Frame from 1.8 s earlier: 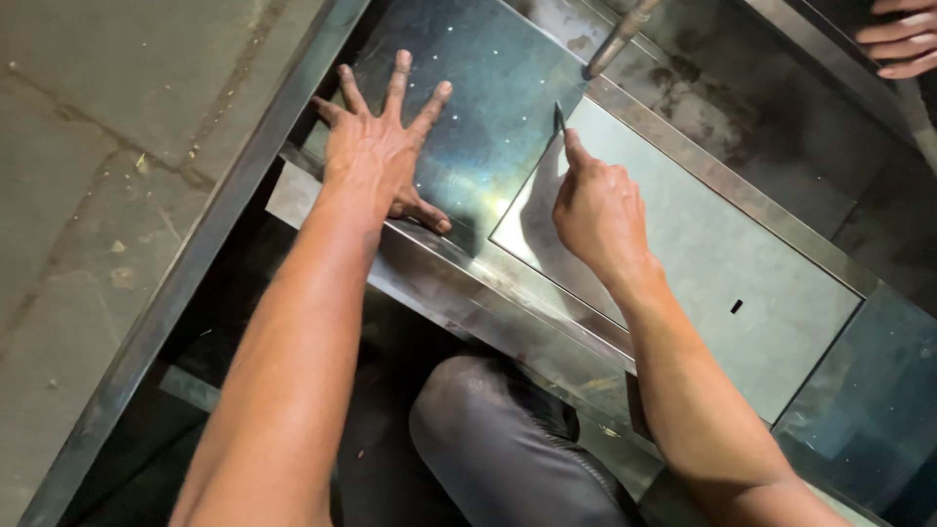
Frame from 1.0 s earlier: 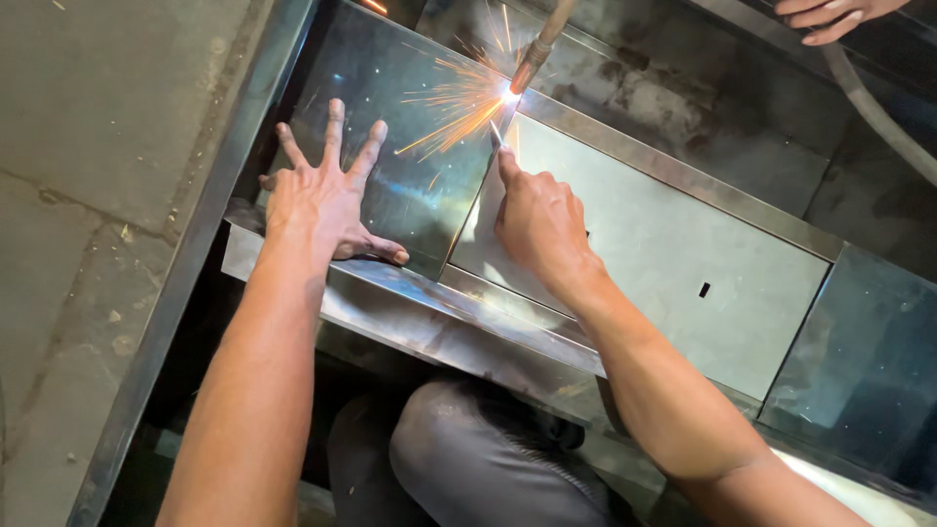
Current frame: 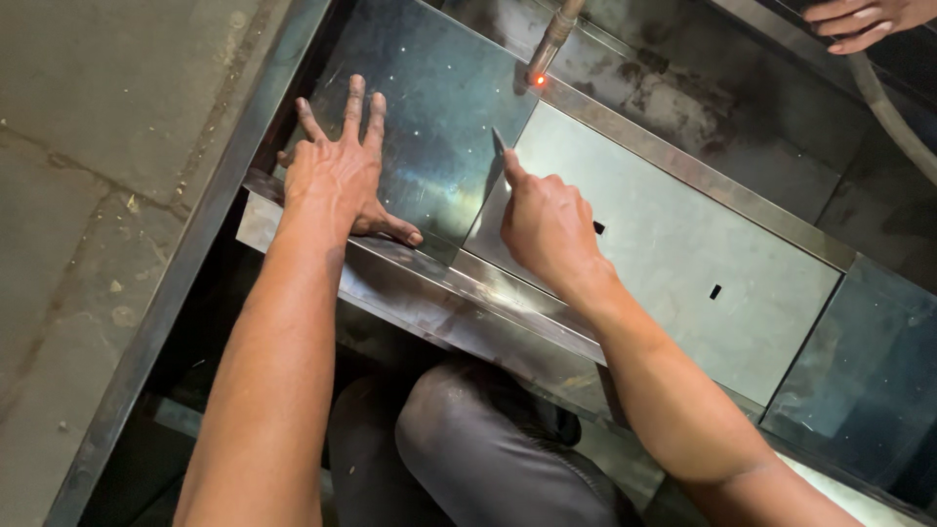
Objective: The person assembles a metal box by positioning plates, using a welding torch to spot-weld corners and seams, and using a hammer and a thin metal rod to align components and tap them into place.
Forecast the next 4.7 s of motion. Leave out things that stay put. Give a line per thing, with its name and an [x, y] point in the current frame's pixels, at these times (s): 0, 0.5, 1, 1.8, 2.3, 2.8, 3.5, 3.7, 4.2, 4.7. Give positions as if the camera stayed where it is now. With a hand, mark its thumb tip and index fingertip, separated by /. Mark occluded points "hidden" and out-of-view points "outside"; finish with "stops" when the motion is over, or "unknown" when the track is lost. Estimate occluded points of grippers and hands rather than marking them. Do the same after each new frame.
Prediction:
thin pointed metal rod: [501, 145] [490, 154] [489, 150] [492, 152] [485, 273] [486, 268] [483, 266] [482, 271] [480, 273] [500, 268]
left hand: [415, 251]/[373, 91] [417, 251]/[375, 93] [415, 250]/[377, 92] [412, 248]/[378, 94] [413, 249]/[377, 88] [413, 246]/[373, 83] [148, 193]/[168, 225] [130, 177]/[157, 210] [129, 186]/[167, 216] [126, 183]/[150, 214]
right hand: [524, 201]/[509, 154] [518, 212]/[500, 160] [518, 202]/[499, 158] [523, 206]/[503, 165] [516, 290]/[494, 275] [534, 290]/[496, 274] [521, 285]/[493, 273] [515, 288]/[490, 277] [518, 294]/[497, 278] [537, 281]/[516, 259]

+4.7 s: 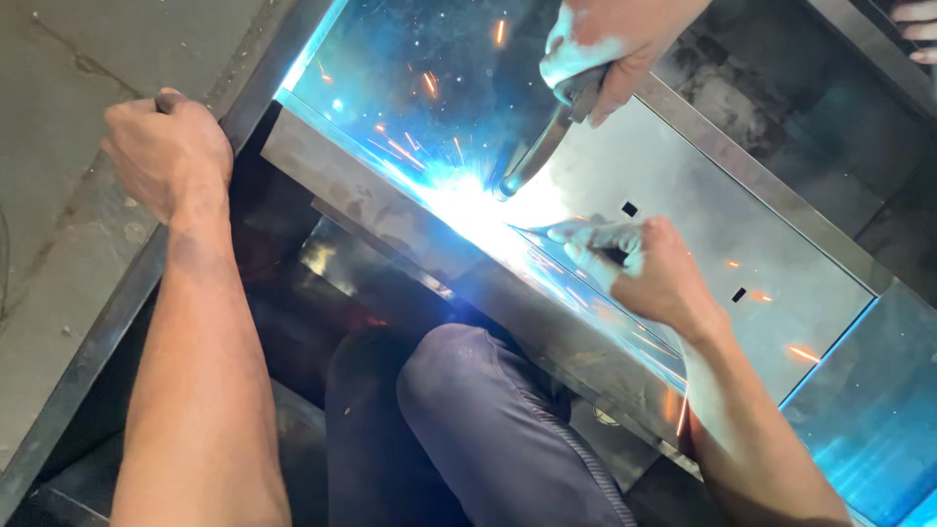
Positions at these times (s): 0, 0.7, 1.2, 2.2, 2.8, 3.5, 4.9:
thin pointed metal rod: [539, 233] [576, 190] [567, 197] [553, 203] [477, 198] [480, 199] [455, 164]
left hand: [162, 88]/[182, 126] [162, 95]/[194, 137] [167, 97]/[190, 129] [167, 103]/[188, 136] [168, 92]/[166, 116] [172, 90]/[178, 111] [177, 92]/[195, 123]
right hand: [577, 251]/[558, 226] [603, 213]/[590, 187] [592, 219]/[578, 196] [578, 227]/[565, 202] [517, 226]/[492, 206] [519, 224]/[491, 202] [505, 201]/[478, 175]

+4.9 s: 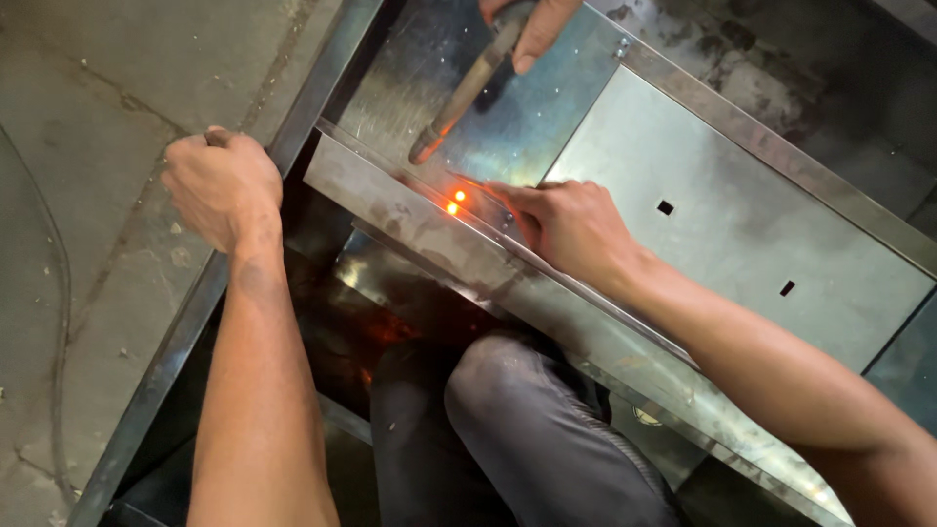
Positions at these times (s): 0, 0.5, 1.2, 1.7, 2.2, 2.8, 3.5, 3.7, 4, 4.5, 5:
thin pointed metal rod: [471, 180] [441, 175] [444, 180] [427, 169] [408, 160] [407, 158] [402, 149] [398, 152] [391, 151] [388, 150] [486, 144]
left hand: [216, 133]/[231, 159] [215, 137]/[238, 164] [218, 139]/[235, 165] [223, 140]/[242, 165] [227, 142]/[243, 167] [225, 143]/[241, 165] [231, 143]/[240, 164] [236, 145]/[242, 169] [235, 153]/[238, 172] [237, 151]/[245, 171] [223, 126]/[228, 149]
right hand: [521, 212]/[494, 189] [500, 202]/[453, 175] [512, 220]/[470, 181] [482, 212]/[478, 210] [436, 178]/[436, 173] [455, 180]/[433, 162] [437, 183]/[446, 187] [432, 183]/[418, 173] [430, 169]/[407, 156] [434, 174]/[400, 146] [529, 185]/[503, 146]

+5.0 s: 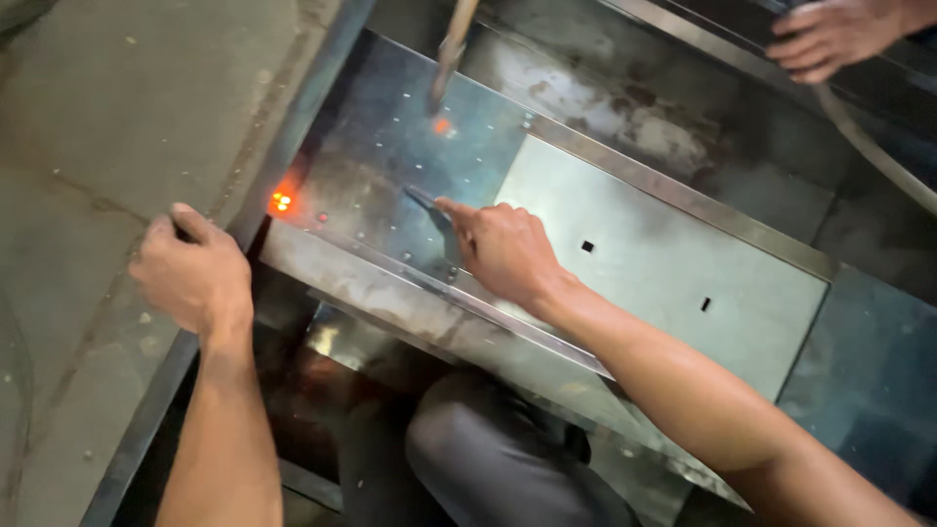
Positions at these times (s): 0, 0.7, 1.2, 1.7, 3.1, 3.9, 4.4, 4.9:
thin pointed metal rod: [423, 199] [480, 158] [502, 127] [499, 147] [470, 129] [430, 92] [427, 97] [403, 86]
left hand: [179, 207]/[185, 226] [427, 217]/[414, 239] [423, 222]/[421, 243] [427, 239]/[427, 247] [431, 237]/[424, 245] stops
right hand: [465, 231]/[439, 199] [504, 197]/[491, 163] [523, 179]/[511, 137] [508, 205]/[510, 204] [475, 180]/[476, 153] [441, 125]/[445, 124] [441, 130]/[442, 123] [444, 152]/[440, 117]

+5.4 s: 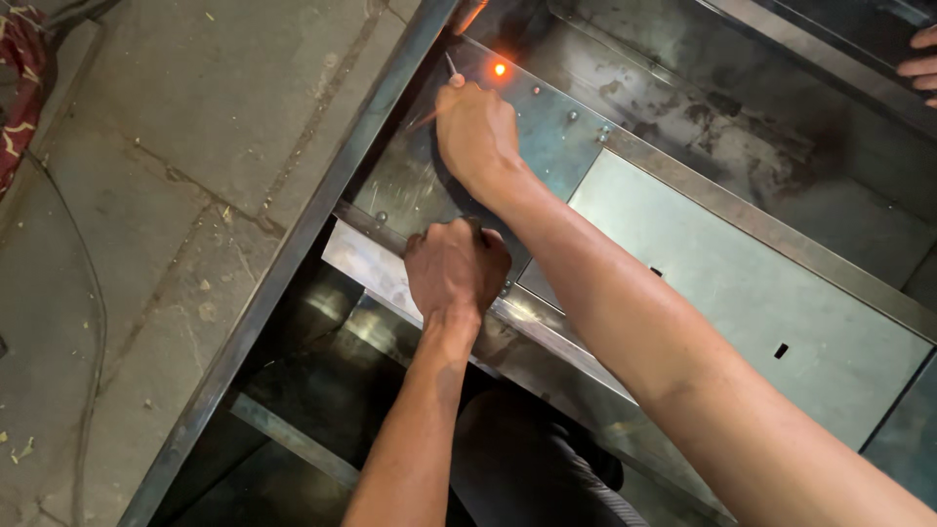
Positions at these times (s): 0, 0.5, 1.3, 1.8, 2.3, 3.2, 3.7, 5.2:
thin pointed metal rod: [451, 66] [461, 96] [479, 152] [488, 178] [211, 162] [271, 141] [277, 143] [275, 158]
left hand: [484, 230]/[478, 247] [490, 240]/[482, 243] [487, 216]/[447, 157] [445, 245]/[440, 247] [265, 191]/[267, 211] [303, 180]/[296, 207] [302, 177]/[294, 203] [293, 168]/[291, 191]
right hand: [456, 100]/[458, 93] [455, 112]/[458, 108] [491, 161]/[495, 143] outside outside [458, 110]/[472, 107] [469, 132]/[488, 123] unknown

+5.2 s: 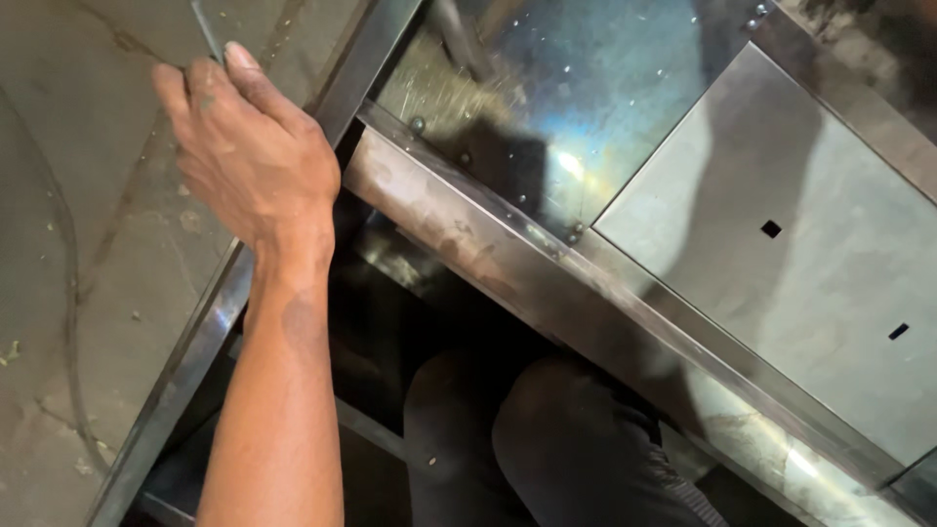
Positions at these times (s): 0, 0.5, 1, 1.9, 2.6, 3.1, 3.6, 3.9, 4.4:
thin pointed metal rod: [208, 35] [223, 17] outside hidden [330, 393] [341, 426] [336, 422] [335, 428] [342, 433]
ball-peen hammer with wooden handle: hidden hidden [529, 82] [538, 473] outside outside outside outside outside
left hand: [237, 55]/[242, 93] [265, 71]/[268, 114] [248, 85]/[182, 25] [594, 481]/[571, 490] outside outside outside outside outside/[416, 1]

